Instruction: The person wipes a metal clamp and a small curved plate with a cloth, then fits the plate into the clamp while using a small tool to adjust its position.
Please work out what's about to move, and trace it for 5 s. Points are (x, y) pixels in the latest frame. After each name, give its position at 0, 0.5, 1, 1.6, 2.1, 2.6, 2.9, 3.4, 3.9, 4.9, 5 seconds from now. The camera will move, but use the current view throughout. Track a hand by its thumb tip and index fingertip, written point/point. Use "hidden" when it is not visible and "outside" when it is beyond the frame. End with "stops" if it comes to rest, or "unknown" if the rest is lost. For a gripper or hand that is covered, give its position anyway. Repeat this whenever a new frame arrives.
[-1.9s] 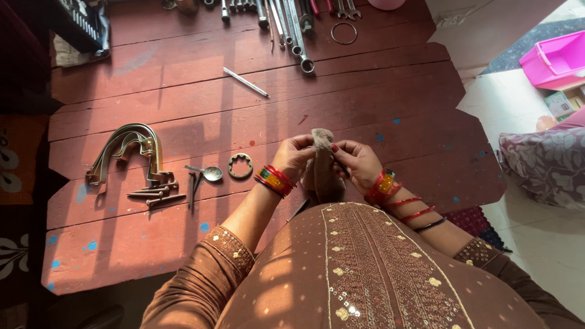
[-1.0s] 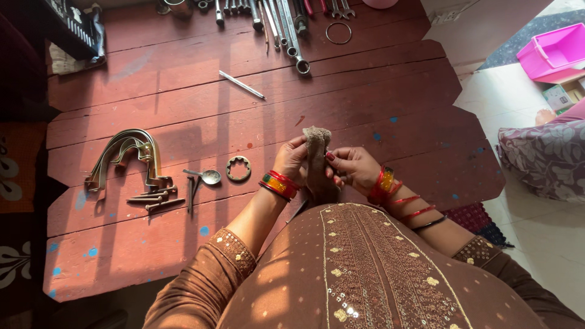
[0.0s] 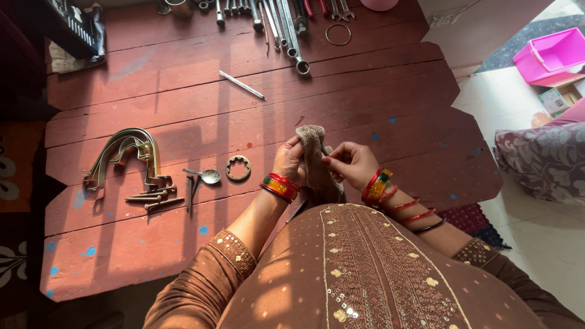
brown cloth: (315, 164) (316, 165) (316, 165) (317, 163) (318, 163) (328, 172) (324, 173) (326, 172) (328, 175) (335, 185) (334, 183)
left hand: (308, 138)/(312, 132) (309, 138)/(314, 132) (308, 139)/(314, 133) (312, 140)/(317, 136) (312, 139)/(317, 133) (325, 155)/(329, 150) (326, 161)/(334, 159) (329, 157)/(338, 159) (328, 153)/(339, 157) (330, 166)/(325, 162) (334, 163)/(326, 161)
right hand: (327, 160)/(330, 160) (330, 154)/(328, 158) (331, 155)/(329, 163) (332, 154)/(327, 168) (328, 157)/(328, 174) (336, 147)/(332, 145) (345, 141)/(337, 142) (348, 137)/(340, 142) (341, 144)/(336, 149) (335, 151)/(340, 163) (339, 146)/(340, 166)

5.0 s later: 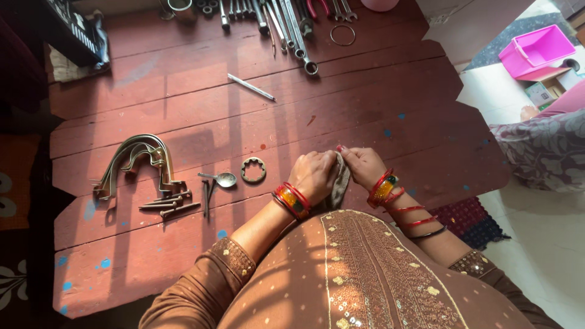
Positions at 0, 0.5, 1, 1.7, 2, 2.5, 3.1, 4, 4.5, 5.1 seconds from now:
left hand: (338, 165)/(330, 163) (341, 165)/(335, 161) (342, 167)/(334, 164) (349, 165)/(348, 173) (348, 167)/(339, 167) (341, 166)/(335, 165) (341, 161)/(335, 166) (345, 169)/(337, 168) (344, 166)/(336, 166) (330, 162)/(324, 164)
right hand: (342, 147)/(343, 167) (349, 143)/(350, 159) (347, 146)/(357, 167) (354, 143)/(360, 162) (352, 143)/(362, 168) (348, 145)/(360, 171) (353, 146)/(353, 160) (353, 148)/(355, 165) (350, 149)/(357, 165) (374, 134)/(374, 157)

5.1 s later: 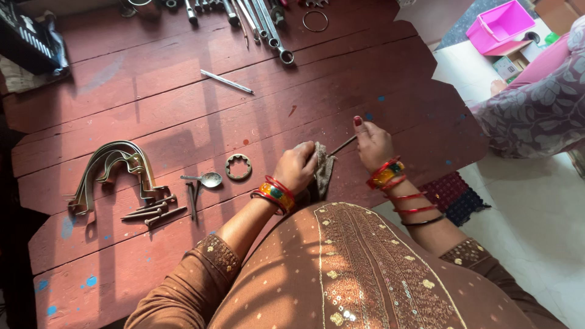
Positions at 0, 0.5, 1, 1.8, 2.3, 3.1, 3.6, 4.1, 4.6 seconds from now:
brown cloth: (321, 174) (319, 185) (300, 195) stops
thin dark metal rod: (342, 146) (326, 150) (260, 92) (168, 13) (172, 5) outside hidden hidden hidden
left hand: (317, 152)/(311, 155) (319, 156)/(321, 146) (270, 103)/(273, 101) (168, 16)/(164, 11) (173, 7)/(173, 6) (202, 32)/(188, 4) (272, 100)/(257, 69) (301, 147)/(294, 118) (294, 179)/(288, 148)
right hand: (358, 119)/(360, 142) (329, 135)/(338, 145) (273, 108)/(269, 95) (185, 32)/(174, 18) (179, 1)/(175, 8) (205, 28)/(203, 23) (269, 92)/(265, 75) (299, 142)/(299, 125) (288, 164)/(293, 146)

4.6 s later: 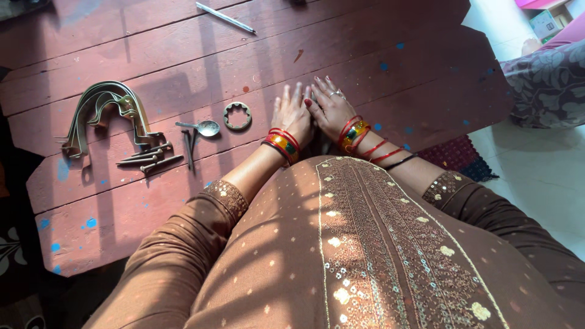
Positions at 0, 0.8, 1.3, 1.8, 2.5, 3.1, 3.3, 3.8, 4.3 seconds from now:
brown cloth: (316, 144) (326, 109) (347, 83) (329, 93) (334, 91) stops
curved brass clamp strap: (105, 93) (105, 93) (105, 93) (105, 93) (105, 93) (105, 93) (105, 93) (94, 82) (229, 9)
left hand: (311, 119)/(307, 87) (339, 76)/(331, 71) (351, 31)/(345, 34) (283, 67)/(274, 45) (246, 104)/(227, 80) (180, 91)/(165, 85) (141, 101)/(110, 101) (122, 104)/(114, 107) (211, 36)/(211, 35)
right hand: (307, 102)/(312, 85) (347, 75)/(348, 68) (375, 35)/(372, 26) (355, 69)/(351, 52) (357, 75)/(351, 56) (348, 80)/(341, 54) (345, 82)/(338, 58) (344, 83)/(340, 58) (348, 64)/(352, 31)

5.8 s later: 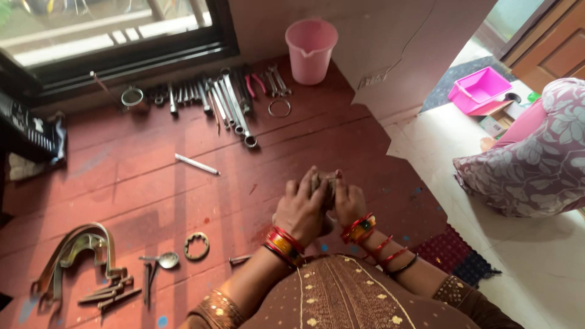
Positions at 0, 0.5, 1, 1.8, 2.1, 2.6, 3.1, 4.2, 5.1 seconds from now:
brown cloth: (322, 194) (307, 211) (297, 209) (289, 213) (305, 184) (297, 209) (298, 227) (320, 181) (301, 218)
curved brass clamp strap: (331, 177) (322, 190) (314, 187) (306, 181) (322, 183) (294, 166) (319, 201) hidden (318, 183)
left hand: (322, 205)/(325, 181) (301, 193)/(299, 178) (294, 192)/(292, 177) (285, 196)/(280, 179) (304, 190)/(305, 170) (302, 189)/(305, 183) (307, 223)/(316, 213) (322, 193)/(318, 176) (294, 181)/(298, 164)
right hand: (338, 173)/(330, 194) (338, 181)/(341, 207) (334, 180)/(338, 205) (325, 187)/(318, 191) (326, 187)/(319, 191) (312, 205)/(307, 203) (324, 196)/(322, 196) (334, 178)/(330, 188) (340, 176)/(336, 196)

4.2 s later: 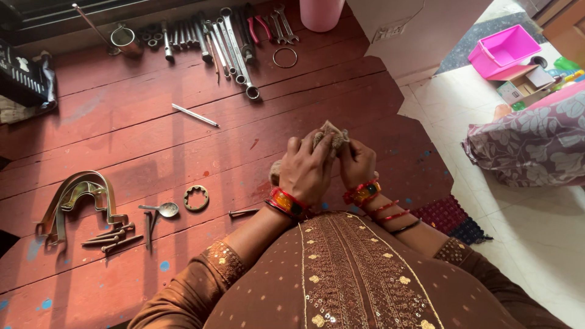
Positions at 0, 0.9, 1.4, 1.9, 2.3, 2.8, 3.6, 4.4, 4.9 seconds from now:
brown cloth: (327, 142) (305, 179) (320, 149) (296, 164) (312, 147) (299, 158) (296, 165) (297, 161) (296, 168)
curved brass clamp strap: hidden (325, 144) (318, 146) (312, 148) (320, 149) (313, 138) stops
left hand: (329, 154)/(326, 137) (300, 141)/(304, 124) (319, 156)/(323, 141) (299, 157)/(290, 139) (308, 145)/(304, 136) (294, 149)/(289, 134) (288, 153)/(285, 139) (289, 151)/(279, 127) (286, 152)/(282, 137)
right hand: (341, 140)/(336, 150) (348, 138)/(343, 158) (330, 145)/(324, 157) (330, 142)/(327, 162) (332, 141)/(326, 158) (338, 137)/(330, 154) (333, 139)/(328, 161) (335, 139)/(328, 158) (340, 137)/(333, 157)

